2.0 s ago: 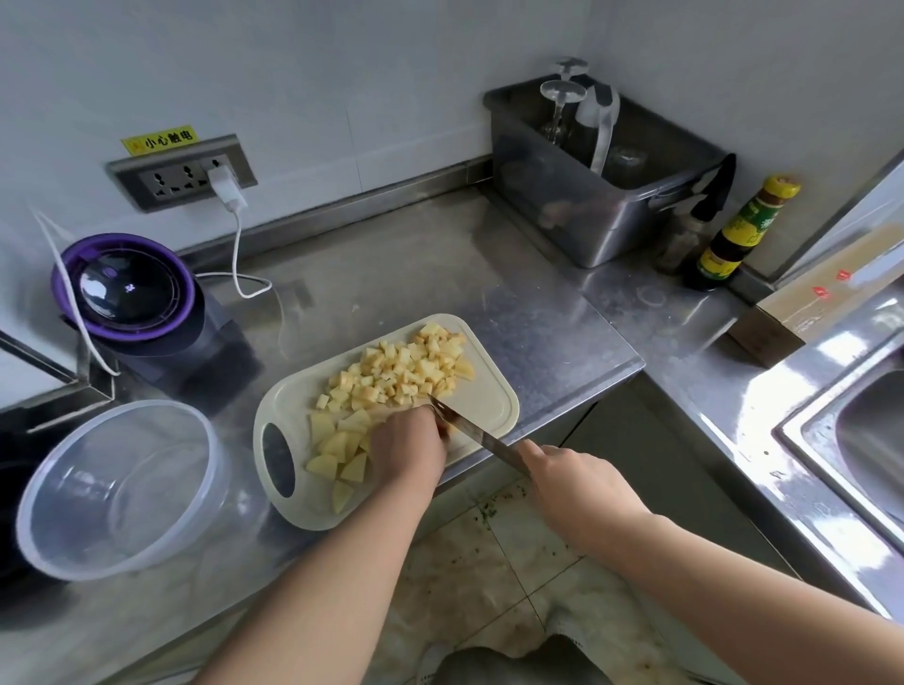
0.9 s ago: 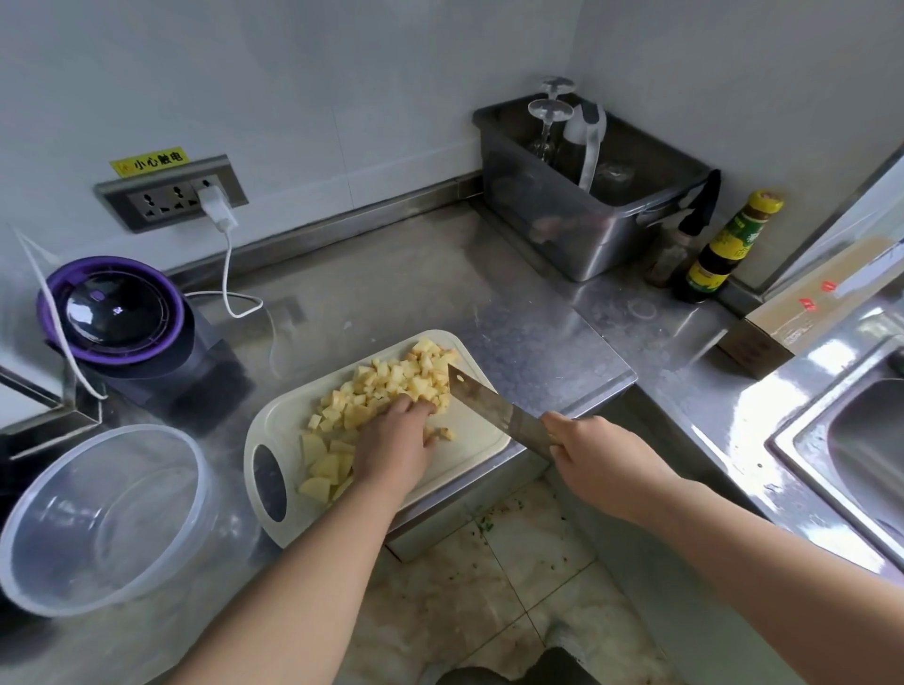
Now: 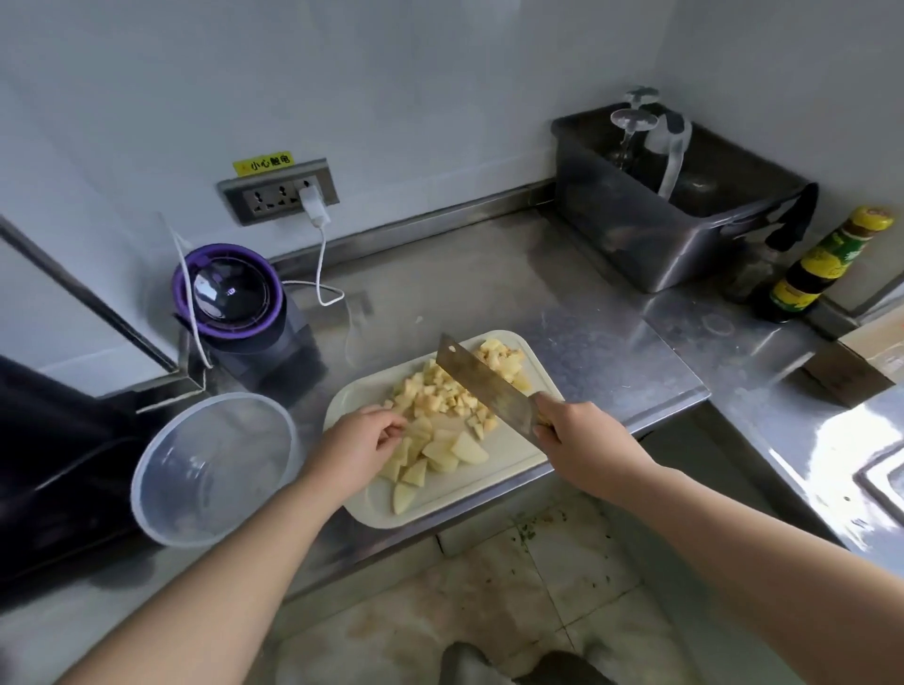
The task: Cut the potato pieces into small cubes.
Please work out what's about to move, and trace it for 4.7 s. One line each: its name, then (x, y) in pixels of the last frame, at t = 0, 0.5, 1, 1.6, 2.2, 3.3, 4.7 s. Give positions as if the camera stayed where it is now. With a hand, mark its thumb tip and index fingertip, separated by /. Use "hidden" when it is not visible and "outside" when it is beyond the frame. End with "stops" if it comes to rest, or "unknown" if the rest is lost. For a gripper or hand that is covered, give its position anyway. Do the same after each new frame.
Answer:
steel kitchen cleaver: (497, 394) (500, 398) (482, 397) (474, 405) (479, 411) (472, 426) (496, 451)
left hand: (398, 435)/(408, 422) (473, 436)/(475, 416) (403, 432)/(404, 413) (417, 466)/(419, 446) (397, 483)/(399, 483) (405, 494)/(397, 484) (403, 488)/(390, 474)
right hand: (542, 416)/(538, 420) (547, 425)/(549, 431) (525, 419)/(520, 426) (519, 427)/(513, 430) (524, 432)/(521, 437) (516, 448)/(511, 451) (548, 476)/(543, 477)

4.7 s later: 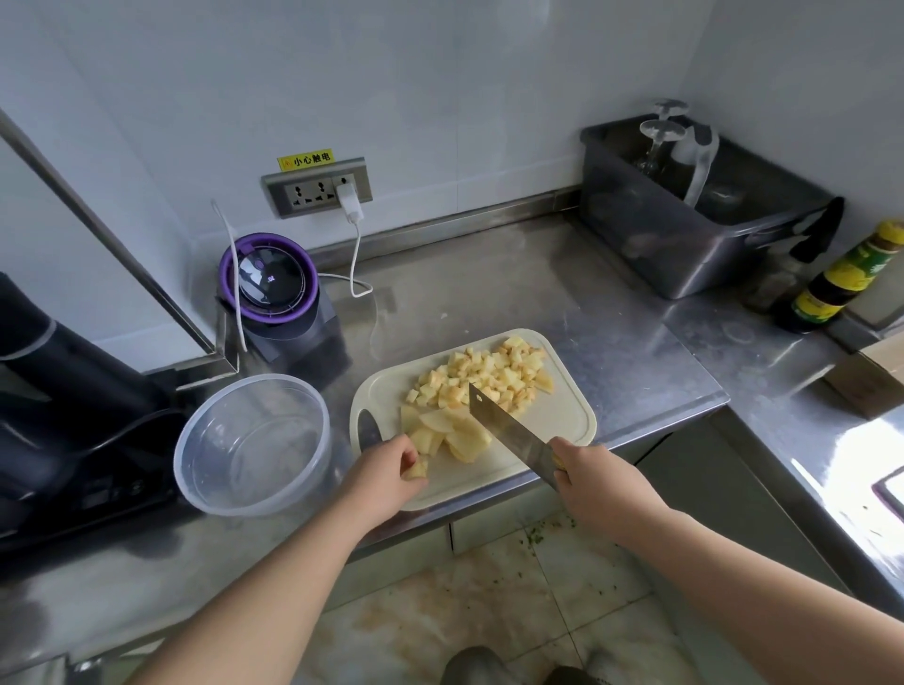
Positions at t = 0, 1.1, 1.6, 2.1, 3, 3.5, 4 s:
steel kitchen cleaver: (520, 441) (484, 438) (455, 442) (515, 439) (508, 456) stops
stack of potato slices: (415, 468) (443, 478) (404, 460) (459, 445) stops
large potato wedge: (468, 441) (434, 447) (393, 452) (350, 457) stops
left hand: (427, 473)/(415, 459) (461, 478)/(451, 451) (420, 463)/(412, 443) (469, 447)/(454, 427) (455, 449)/(451, 419) (448, 439)/(458, 419) (461, 446)/(453, 429)
right hand: (570, 467)/(565, 467) (541, 479)/(517, 464) (501, 474)/(484, 462) (561, 467)/(559, 472) (551, 483)/(544, 484) (562, 480)/(554, 479) (561, 481)/(555, 482)

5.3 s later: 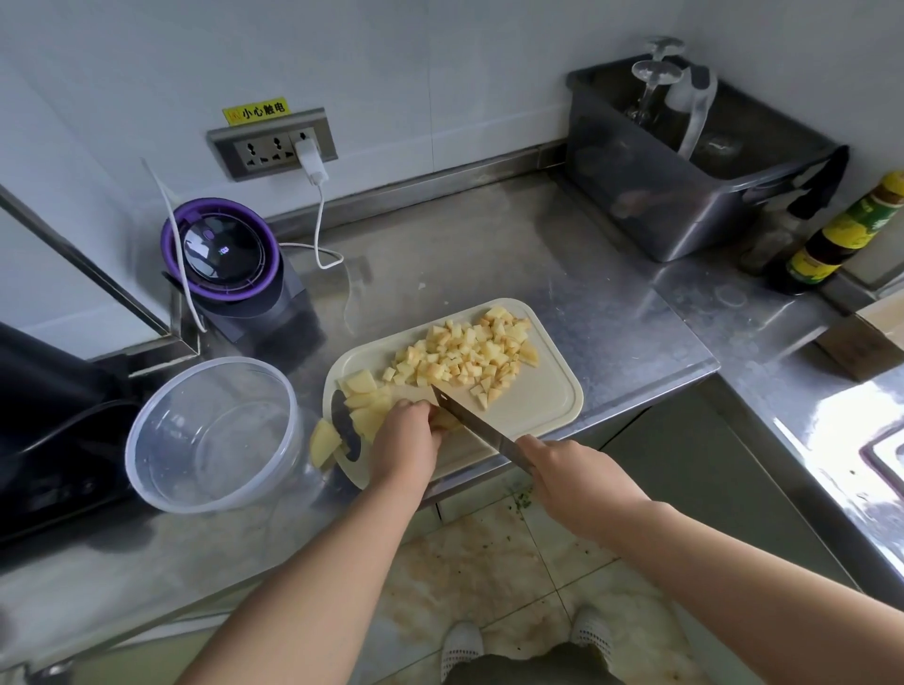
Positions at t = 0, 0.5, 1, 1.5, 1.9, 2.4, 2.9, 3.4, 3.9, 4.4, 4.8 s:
steel kitchen cleaver: (487, 432) (472, 423) (468, 427) (473, 424) (468, 433) (461, 432) (483, 429) (473, 432) (463, 439) (475, 434) (500, 405)
left hand: (438, 418)/(429, 405) (435, 420)/(441, 402) (434, 422)/(433, 420) (427, 446)/(427, 442) (427, 423)/(428, 415) (430, 426)/(426, 423) (439, 422)/(431, 403) (431, 425)/(430, 427) (433, 426)/(423, 427) (418, 416)/(419, 418) (433, 405)/(434, 403)
right hand: (547, 465)/(524, 455) (552, 464)/(511, 442) (546, 469)/(508, 446) (546, 459)/(514, 449) (545, 474)/(508, 452) (541, 477)/(502, 453) (553, 474)/(521, 451) (547, 486)/(519, 467) (539, 491)/(505, 465) (552, 487)/(521, 469) (559, 453)/(545, 443)

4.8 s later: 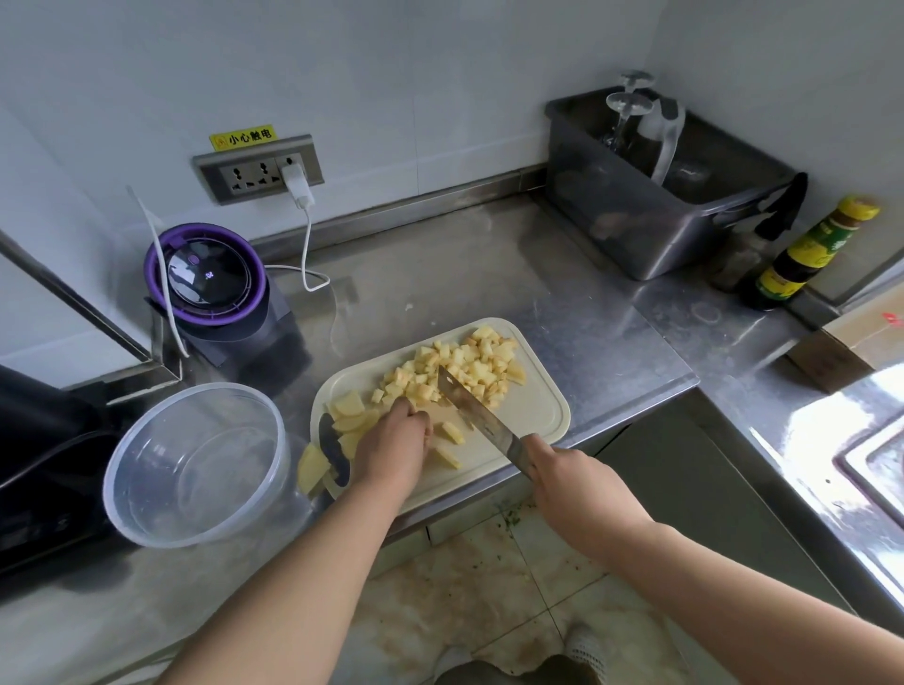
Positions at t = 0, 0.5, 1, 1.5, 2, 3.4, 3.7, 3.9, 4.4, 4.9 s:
steel kitchen cleaver: (490, 425) (503, 415) (489, 440) (477, 443) (482, 435) (465, 446) (473, 449) (489, 427) (457, 445) (454, 447)
stack of potato slices: (439, 441) (455, 443) (447, 443) (444, 444) (448, 439) (444, 440) (442, 439) (446, 423) hidden hidden
left hand: (423, 426)/(423, 424) (454, 445)/(459, 425) (451, 449)/(443, 426) (440, 450)/(433, 429) (456, 443)/(441, 421) (442, 439)/(433, 433) (432, 441)/(431, 432) (442, 421)/(438, 414) (339, 412)/(349, 405) (330, 442)/(347, 415)
right hand: (549, 472)/(535, 463) (555, 458)/(547, 453) (558, 487)/(531, 471) (544, 489)/(511, 464) (547, 477)/(518, 459) (536, 501)/(501, 467) (549, 498)/(512, 471) (559, 471)/(530, 455) (517, 465)/(500, 464) (506, 461)/(501, 467)

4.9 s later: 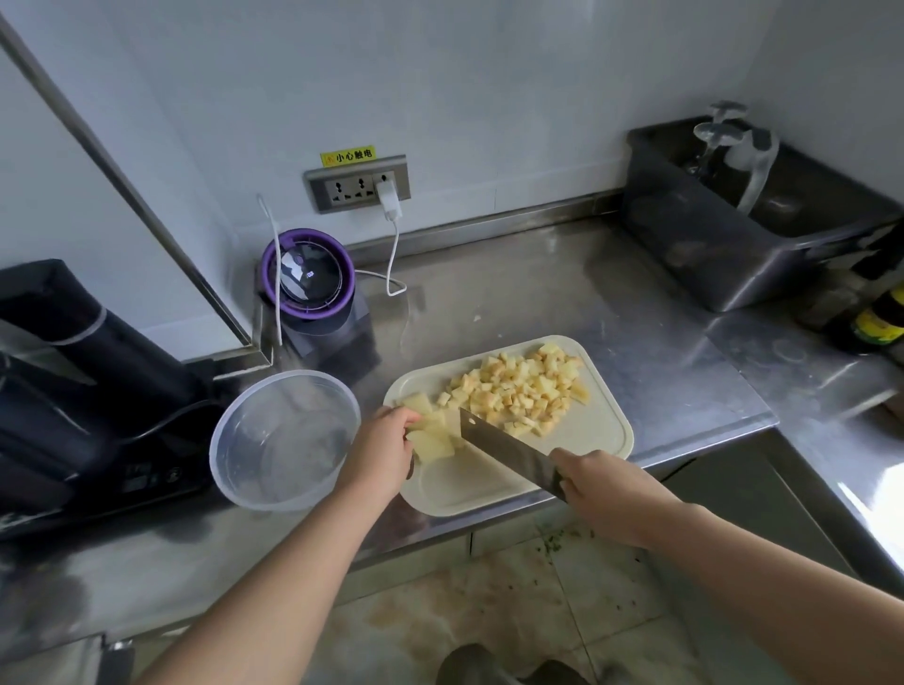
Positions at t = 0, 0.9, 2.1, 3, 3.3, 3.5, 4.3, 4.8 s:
steel kitchen cleaver: (517, 455) (524, 436) (539, 449) (541, 420) (540, 417) (545, 415) (550, 425) (553, 426)
stack of potato slices: (428, 443) (452, 446) (478, 479) (487, 460) stops
left hand: (401, 435)/(417, 413) (444, 450)/(449, 439) (481, 486)/(458, 445) (437, 436)/(429, 410) (433, 449)/(430, 432) (460, 433)/(459, 428) (473, 448)/(473, 434) (491, 430)/(473, 414)
right hand: (568, 475)/(562, 480) (570, 458)/(566, 461) (584, 475)/(581, 476) (583, 432)/(572, 426) (576, 433)/(566, 421) (583, 434)/(573, 422) (591, 442)/(587, 447) (595, 444)/(585, 445)

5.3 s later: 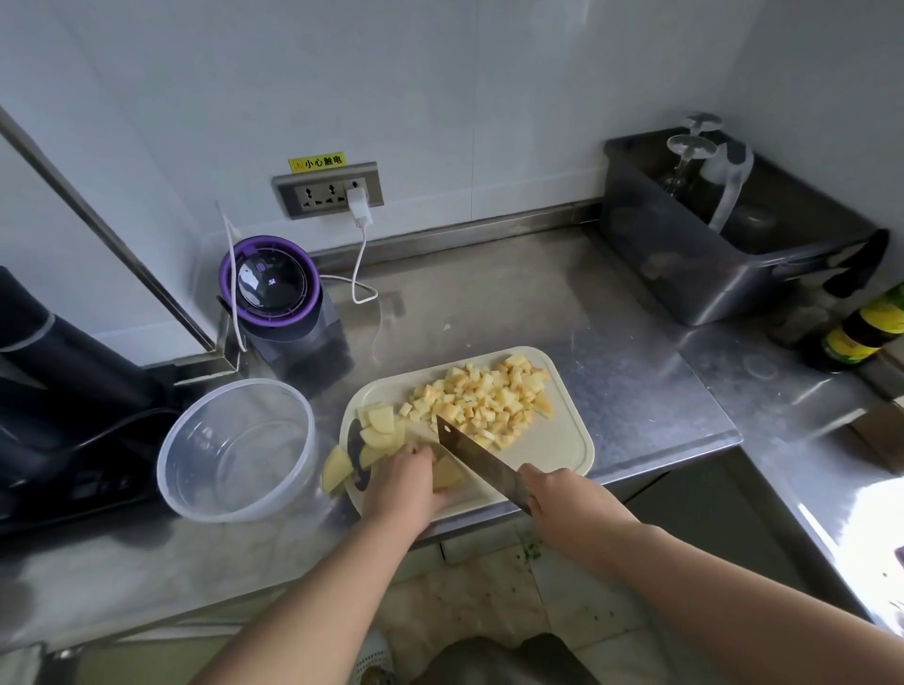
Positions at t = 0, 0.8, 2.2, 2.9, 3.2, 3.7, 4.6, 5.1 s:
steel kitchen cleaver: (490, 468) (489, 469) (487, 468) (470, 460) (464, 462) (466, 466) (458, 470) (468, 458)
left hand: (446, 480)/(432, 449) (453, 474)/(434, 455) (448, 463)/(445, 454) (439, 457)/(434, 455) (438, 460)/(434, 453) (432, 459)/(437, 452) (430, 462)/(433, 457) (431, 454)/(436, 461)
right hand: (538, 494)/(530, 490) (541, 503)/(530, 501) (541, 499)/(523, 495) (537, 504)/(504, 482) (532, 505)/(500, 486) (524, 514)/(495, 488) (520, 522)/(488, 490) (535, 506)/(503, 486)

